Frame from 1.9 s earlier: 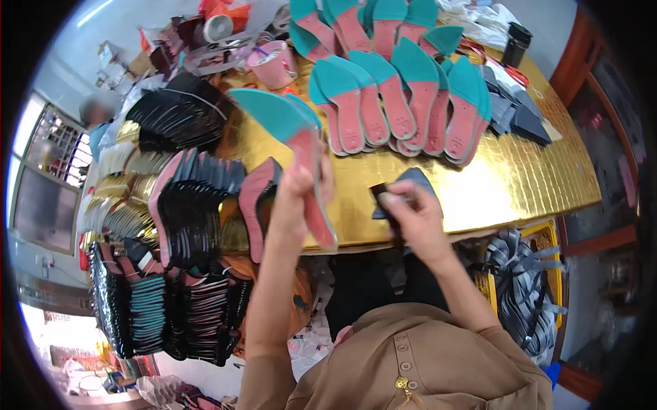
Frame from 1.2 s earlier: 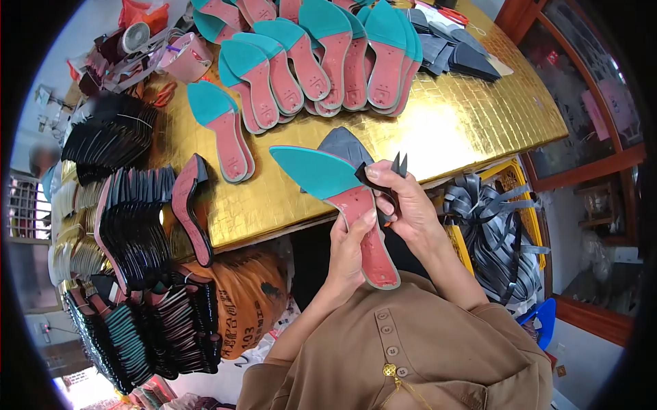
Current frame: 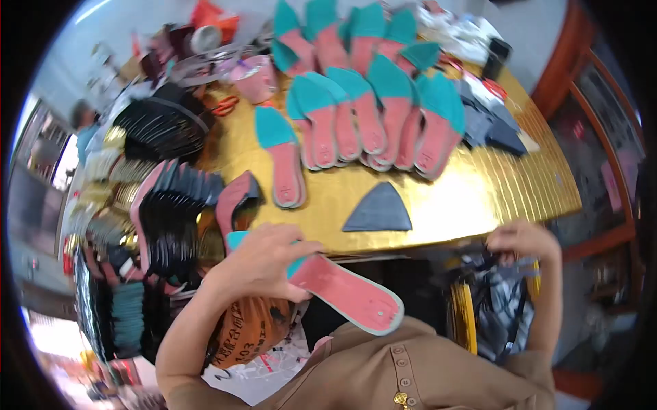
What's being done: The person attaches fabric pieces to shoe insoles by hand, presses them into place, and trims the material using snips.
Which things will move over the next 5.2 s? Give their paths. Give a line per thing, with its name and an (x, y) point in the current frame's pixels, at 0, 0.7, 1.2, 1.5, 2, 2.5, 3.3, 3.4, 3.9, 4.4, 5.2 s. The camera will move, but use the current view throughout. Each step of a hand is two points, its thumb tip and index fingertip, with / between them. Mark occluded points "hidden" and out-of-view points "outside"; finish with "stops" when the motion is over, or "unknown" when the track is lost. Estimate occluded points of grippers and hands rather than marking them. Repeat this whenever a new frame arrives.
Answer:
pink and teal insole: (320, 277) (402, 288) (404, 305) (395, 301) (403, 281) (403, 301) (405, 293) (405, 295) (382, 277) (378, 290) (403, 240)
orange-handled snips: hidden hidden hidden hidden (450, 273) (441, 245) (443, 234) (443, 232) (444, 225) (446, 226) (467, 187)
long black and gray fabric strip: hidden (427, 295) (429, 274) (434, 269) (425, 249) (420, 262) (438, 235) (440, 234) (419, 225) (417, 239) (461, 176)
left hand: (299, 292)/(316, 254) (395, 324)/(399, 313) (383, 322)/(392, 285) (375, 323)/(391, 289) (400, 312)/(405, 291) (404, 326)/(422, 288) (408, 278)/(412, 278) (411, 283)/(409, 290) (387, 294)/(389, 264) (397, 319)/(407, 269) (412, 186)/(400, 159)
right hand: (491, 245)/(493, 250) (532, 247)/(529, 252) (445, 261)/(435, 257) (443, 268)/(436, 266) (471, 239)/(425, 240) (427, 237)/(416, 249) (450, 236)/(442, 247) (452, 236)/(443, 246) (432, 213)/(413, 224) (435, 210)/(420, 215) (437, 176)/(430, 166)

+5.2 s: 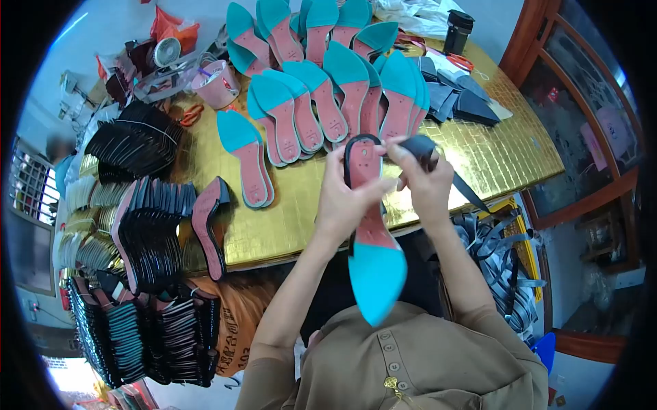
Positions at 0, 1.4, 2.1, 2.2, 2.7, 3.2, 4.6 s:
pink and teal insole: (372, 225) (387, 241) (358, 244) (365, 242) (398, 274) (402, 248) (372, 256)
orange-handled snips: (431, 162) (413, 234) (384, 249) (393, 247) hidden hidden hidden
long black and gray fabric strip: (423, 152) (388, 225) (402, 220) (410, 219) (417, 234) (410, 205) (407, 214)
left hand: (373, 169)/(358, 143) (374, 278)/(371, 238) (372, 285)/(355, 239) (380, 287)/(358, 236) (398, 324)/(386, 268) (397, 300)/(400, 223) (373, 305)/(379, 230)
right hand: (396, 155)/(389, 146) (406, 216)/(381, 206) (353, 264)/(354, 218) (363, 260)/(357, 212) (429, 223)/(432, 231) (424, 204)/(420, 208) (419, 228)/(401, 226)

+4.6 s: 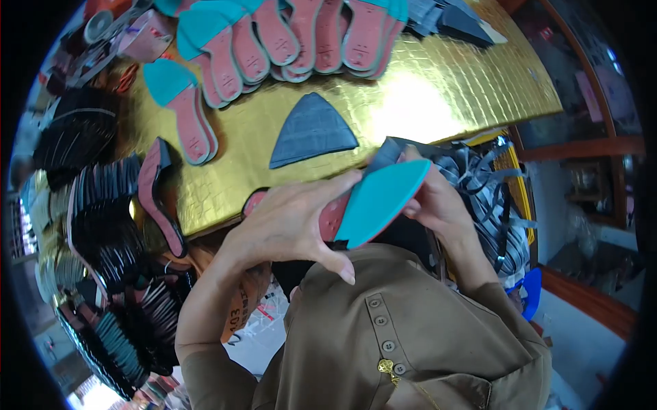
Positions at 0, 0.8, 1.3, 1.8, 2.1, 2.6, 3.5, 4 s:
pink and teal insole: (344, 213) (350, 202) (360, 212) (342, 213) (304, 200) (353, 229) (334, 237) (345, 235)
long black and gray fabric strip: (388, 152) (390, 137) (387, 154) (388, 152) (392, 64) (435, 102) stops
left hand: (351, 281)/(350, 174) (362, 267)/(359, 160) (363, 289)/(372, 172) (343, 283)/(359, 166) (314, 267)/(308, 166) (342, 227)/(348, 218) (302, 210)/(310, 225) (321, 208)/(334, 217)
right hand: (406, 172)/(381, 169) (419, 164)/(397, 178) (407, 161)/(393, 179) (396, 166)/(379, 154) (390, 79)/(380, 67) (357, 191)/(349, 188) (343, 186)/(338, 192) (355, 175)/(354, 184)

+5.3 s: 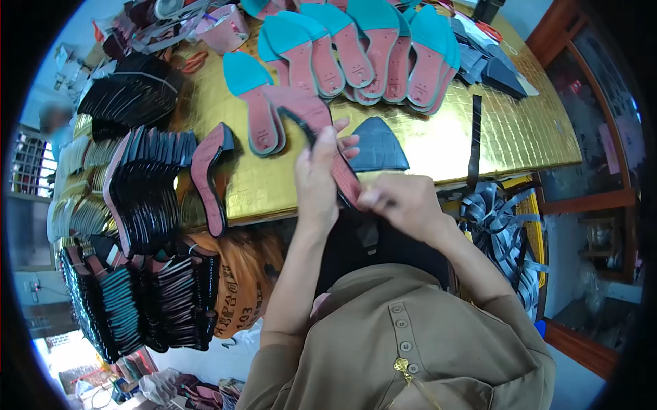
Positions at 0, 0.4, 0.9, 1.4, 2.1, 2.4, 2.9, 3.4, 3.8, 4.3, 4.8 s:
pink and teal insole: (328, 143) (343, 157) (353, 190) (369, 210) (252, 189) (274, 199) (269, 193) (325, 205) (358, 173) (322, 198) (368, 213)
orange-handled snips: hidden hidden (391, 169) (396, 156) hidden hidden hidden hidden hidden (437, 170) (428, 182)
gray triangular fabric piece: (378, 147) (378, 147) (378, 147) (378, 147) (378, 147) (378, 147) (378, 147) (365, 144) (405, 98) (390, 170) (380, 191)
left hand: (329, 132)/(343, 128) (327, 142)/(347, 131) (328, 143)/(353, 139) (357, 163)/(374, 161) (213, 165)/(230, 149) (235, 176)/(251, 167) (237, 173)/(253, 159) (324, 208)/(330, 186) (363, 168)/(372, 160) (329, 199)/(338, 179) (369, 241)/(376, 212)
right hand: (367, 187)/(376, 190) (365, 198)/(365, 226) (362, 177)/(373, 186) (369, 153)/(374, 184) (359, 213)/(363, 227) (360, 183)/(353, 183) (348, 234)/(357, 239) (375, 163)/(368, 152) (416, 138)/(413, 121) (422, 157)/(408, 152) (412, 174)/(398, 172)

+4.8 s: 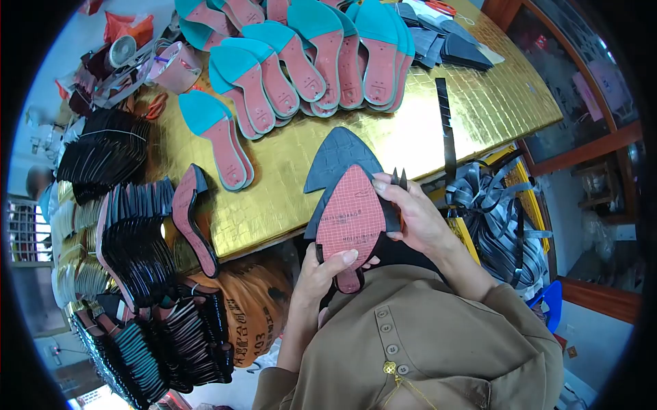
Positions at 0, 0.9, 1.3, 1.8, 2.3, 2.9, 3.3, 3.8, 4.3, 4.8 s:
pink and teal insole: (350, 225) (350, 224) (356, 223) (356, 230) (335, 199) (186, 200) (186, 220) stops
pink and teal insole: (219, 136) (219, 136) (219, 136) (219, 136) (219, 136) (219, 136) (221, 138) (220, 143) (218, 144) (221, 172)
orange-handled snips: (399, 187) (398, 192) (404, 192) (408, 197) (450, 152) (490, 105) hidden hidden hidden hidden
long black and gray fabric strip: (447, 125) (447, 125) (447, 125) (447, 125) (447, 125) (460, 126) (283, 189) (344, 202) (351, 200) (315, 186)
gray triangular fabric piece: (351, 207) (350, 209) (358, 210) (359, 216) (341, 173) (196, 182) (201, 178) stops
left hand: (351, 258)/(354, 227) (353, 252)/(356, 229) (359, 246)/(356, 227) (355, 256)/(351, 237) (321, 239)/(285, 217) (190, 202)/(160, 208) (237, 138)/(218, 157) (234, 147)/(221, 158) (223, 148)/(216, 156) (236, 195)/(233, 168)
right hand: (380, 183)/(366, 183) (376, 189)/(364, 184) (386, 188)/(381, 194) (385, 199)/(377, 199) (444, 113)/(443, 106) (470, 99)/(467, 95) (281, 192)/(273, 188) (273, 201)/(259, 189) (276, 201)/(263, 192) (306, 192)/(298, 181)

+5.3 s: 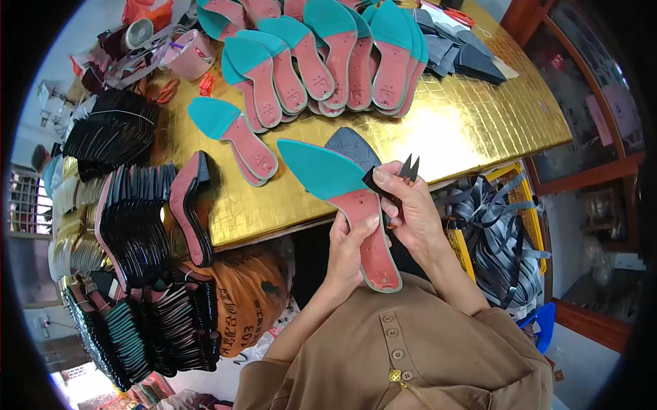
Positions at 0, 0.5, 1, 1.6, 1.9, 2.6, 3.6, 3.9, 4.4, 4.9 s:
pink and teal insole: (354, 205) (348, 207) (371, 229) (365, 225) (357, 239) (163, 210) (388, 263) (385, 241) (392, 251) (373, 257)
orange-handled snips: (407, 176) (392, 188) hidden hidden hidden hidden (443, 208) (446, 255) (436, 184) hidden
long black and gray fabric strip: (376, 182) (363, 185) (378, 189) (398, 195) (391, 224) (432, 180) (404, 223) (414, 204) (405, 202) (421, 177)
left hand: (371, 220)/(372, 203) (369, 222)/(363, 205) (352, 245)/(356, 186) (364, 225)/(380, 239) (353, 264)/(368, 263) (161, 252)/(195, 185) (360, 288)/(362, 237) (370, 282)/(378, 230) (392, 277)/(397, 221) (377, 251)/(384, 235)
right hand: (380, 177)/(380, 177) (369, 187)/(369, 185) (381, 179)/(384, 190) (405, 238)/(398, 241) (425, 196)/(411, 191) (525, 209)/(527, 199) (419, 212)/(412, 207) (462, 216)/(430, 219) (424, 178)/(400, 188) (424, 185)/(415, 197)

